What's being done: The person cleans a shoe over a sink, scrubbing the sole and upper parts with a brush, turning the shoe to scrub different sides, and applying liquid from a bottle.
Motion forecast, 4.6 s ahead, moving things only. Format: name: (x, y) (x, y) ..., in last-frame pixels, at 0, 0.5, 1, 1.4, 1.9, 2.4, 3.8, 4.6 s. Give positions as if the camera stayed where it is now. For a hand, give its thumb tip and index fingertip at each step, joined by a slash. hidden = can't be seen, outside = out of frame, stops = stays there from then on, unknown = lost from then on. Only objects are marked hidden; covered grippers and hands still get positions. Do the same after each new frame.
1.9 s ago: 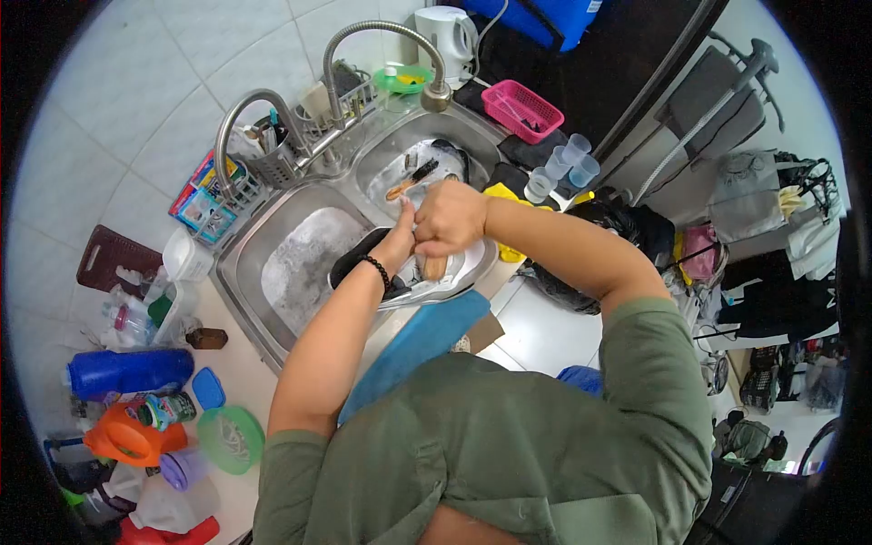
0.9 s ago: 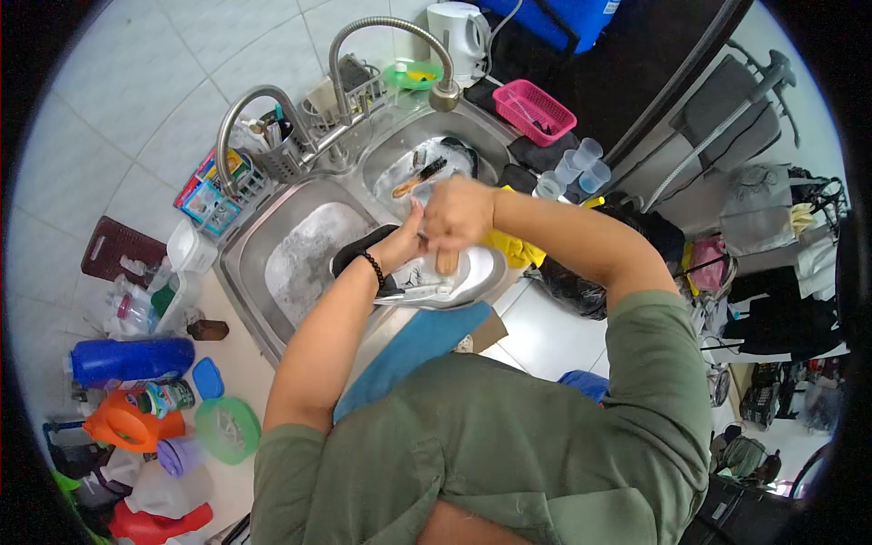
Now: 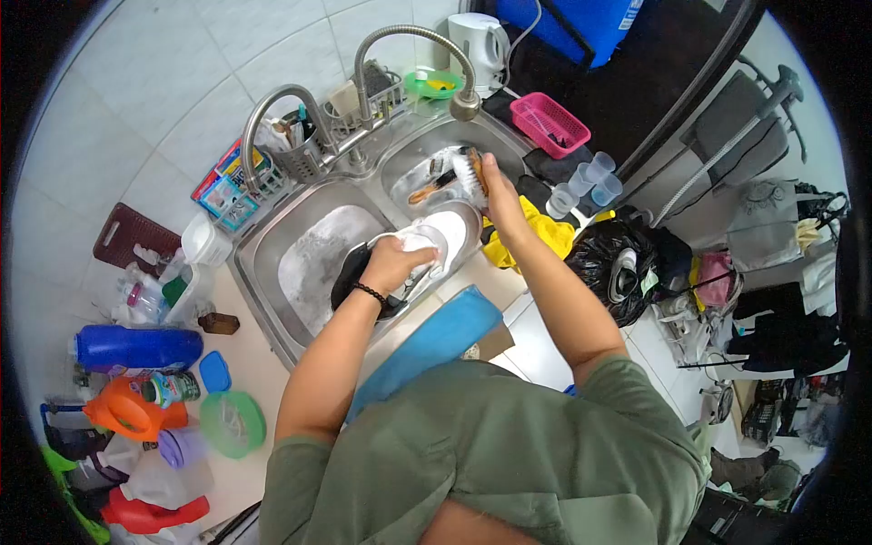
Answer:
white, grey and black sneaker: (411, 259) (403, 256) (410, 253) (413, 252) (411, 241) (414, 239) (440, 277) (440, 271)
wooden scrub brush with white bristles: (471, 174) (496, 200) (486, 210) (472, 219) (433, 228) (443, 220) (467, 246) (465, 240)
left hand: (436, 251)/(428, 250) (383, 217)/(397, 257) (417, 240)/(418, 238) (417, 231)/(418, 234) (396, 213)/(436, 202) (382, 218)/(427, 207) (464, 237)/(480, 250) (455, 195)/(463, 241)
right hand: (490, 155)/(471, 165) (517, 181)/(487, 209) (491, 198)/(479, 211) (473, 227)/(476, 214) (439, 249)/(443, 219) (446, 241)/(453, 213) (458, 234)/(471, 228) (463, 223)/(476, 220)

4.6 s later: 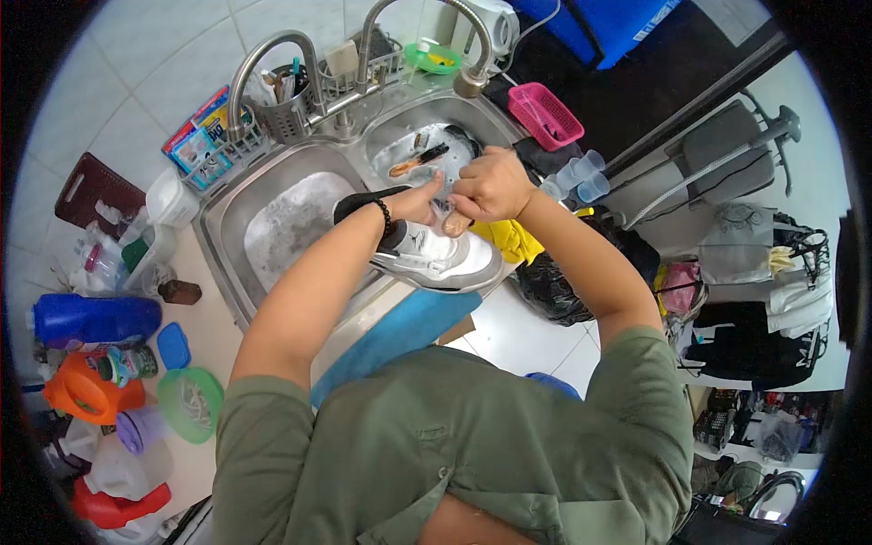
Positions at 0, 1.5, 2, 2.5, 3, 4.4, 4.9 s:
white, grey and black sneaker: (422, 249) (412, 242) (417, 247) (415, 250) (410, 252) (404, 249) (398, 245)
wooden scrub brush with white bristles: (456, 219) (515, 177) (460, 229) (455, 214) (447, 219) (464, 164) (516, 168)
left hand: (450, 171)/(448, 220) (447, 215)/(416, 229) (420, 169)/(445, 206) (435, 177)/(440, 213) (431, 176)/(449, 211) (431, 259)/(420, 243) (415, 196)/(393, 228)
right hand: (457, 201)/(471, 199) (537, 158)/(508, 176) (460, 204)/(473, 204) (452, 205)/(472, 197) (443, 204)/(461, 197) (478, 146)/(477, 157) (538, 156)/(508, 167)

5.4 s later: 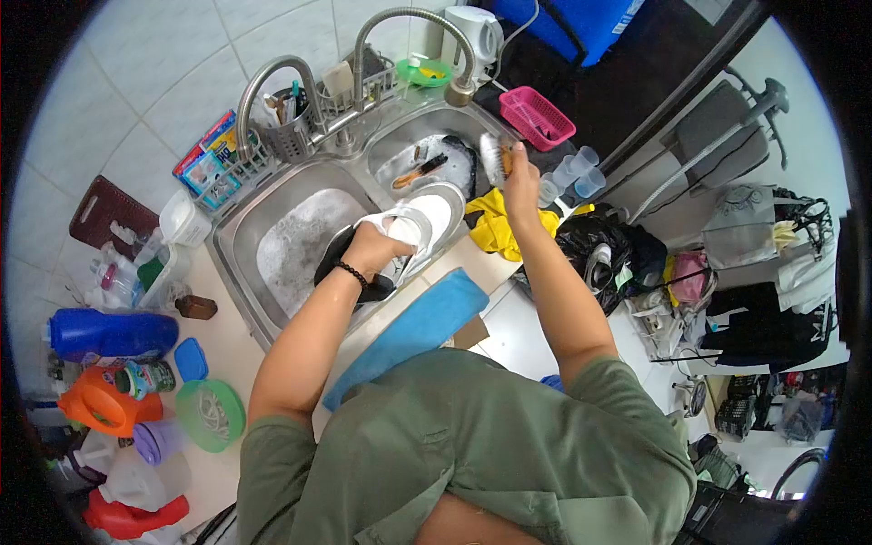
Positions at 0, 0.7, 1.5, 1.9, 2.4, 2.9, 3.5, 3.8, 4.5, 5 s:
white, grey and black sneaker: (398, 243) (358, 255) (323, 266) (370, 222) (399, 210) (396, 206) (390, 219) (387, 222) (386, 229) (377, 234)
wooden scrub brush with white bristles: (497, 161) (463, 190) (439, 210) (416, 156) (406, 153) (406, 164) (442, 150) (440, 153) (436, 151) (421, 156)
left hand: (418, 249)/(413, 226) (378, 231)/(371, 228) (351, 274)/(350, 260) (394, 232)/(397, 219) (436, 228)/(435, 219) (358, 201)/(333, 188) (376, 244)/(333, 223) (362, 254)/(332, 236) (368, 245)/(349, 223) (358, 247)/(346, 233)
right hand: (518, 140)/(492, 156) (127, 214)/(165, 182) (432, 199)/(433, 191) (415, 173)/(421, 150) (411, 164)/(421, 141) (406, 180)/(412, 153) (457, 134)/(457, 151) (445, 139)/(454, 157) (434, 139)/(447, 148) (424, 145)/(434, 150)

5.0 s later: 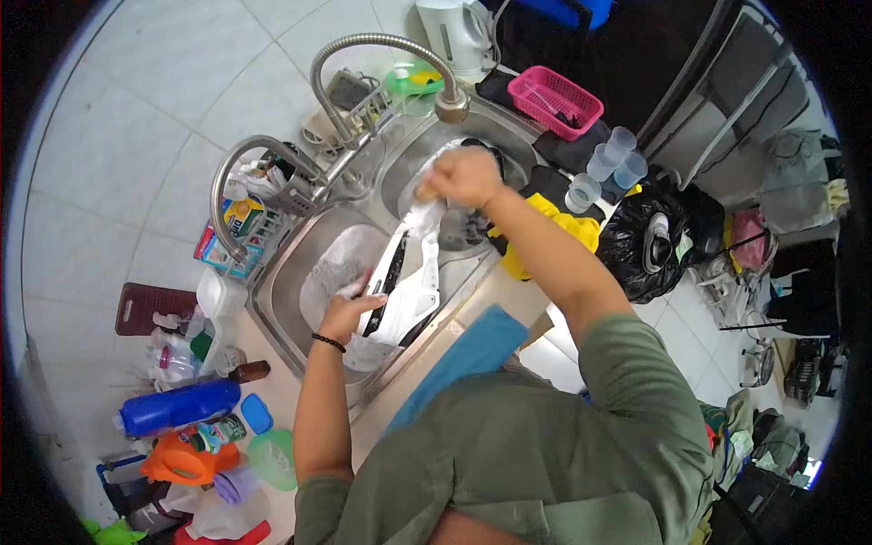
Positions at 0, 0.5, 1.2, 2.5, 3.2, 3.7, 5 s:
white, grey and black sneaker: (403, 279) (407, 281) (408, 287) (410, 280) (410, 265) stops
wooden scrub brush with white bristles: (429, 189) (397, 266) (397, 247) (446, 239) (428, 271) (449, 173) (450, 191)
left hand: (384, 302)/(374, 280) (399, 304)/(363, 264) (396, 312)/(364, 278) (427, 319)/(388, 266) (413, 316)/(392, 266) (412, 313)/(399, 267) (413, 309)/(397, 266)
right hand: (427, 179)/(442, 178) (392, 264)/(417, 245) (391, 240)/(422, 235) (436, 234)/(469, 229) (426, 264)/(446, 253) (451, 168)/(467, 180) (452, 181)/(461, 186)

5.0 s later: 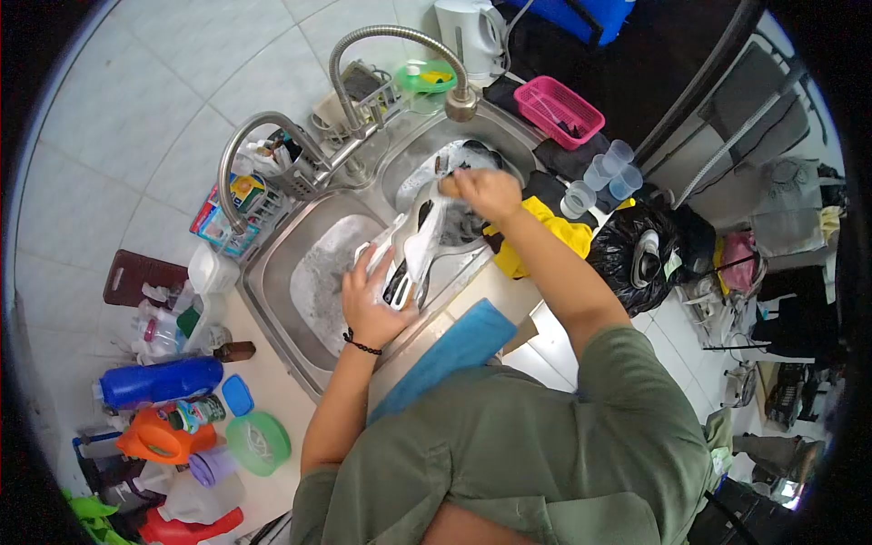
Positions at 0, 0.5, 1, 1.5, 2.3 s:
white, grey and black sneaker: (411, 252) (412, 267) (405, 274) stops
wooden scrub brush with white bristles: (451, 187) (420, 219) (398, 215) (428, 210) (434, 167)
left hand: (407, 297)/(395, 252) (411, 317)/(383, 269) (416, 323)/(381, 277) (414, 323)/(378, 278) (429, 287)/(399, 244)
right hand: (454, 176)/(461, 183) (422, 205)/(430, 215) (406, 197)/(409, 205) (436, 199)/(440, 206) (434, 147)/(440, 166)

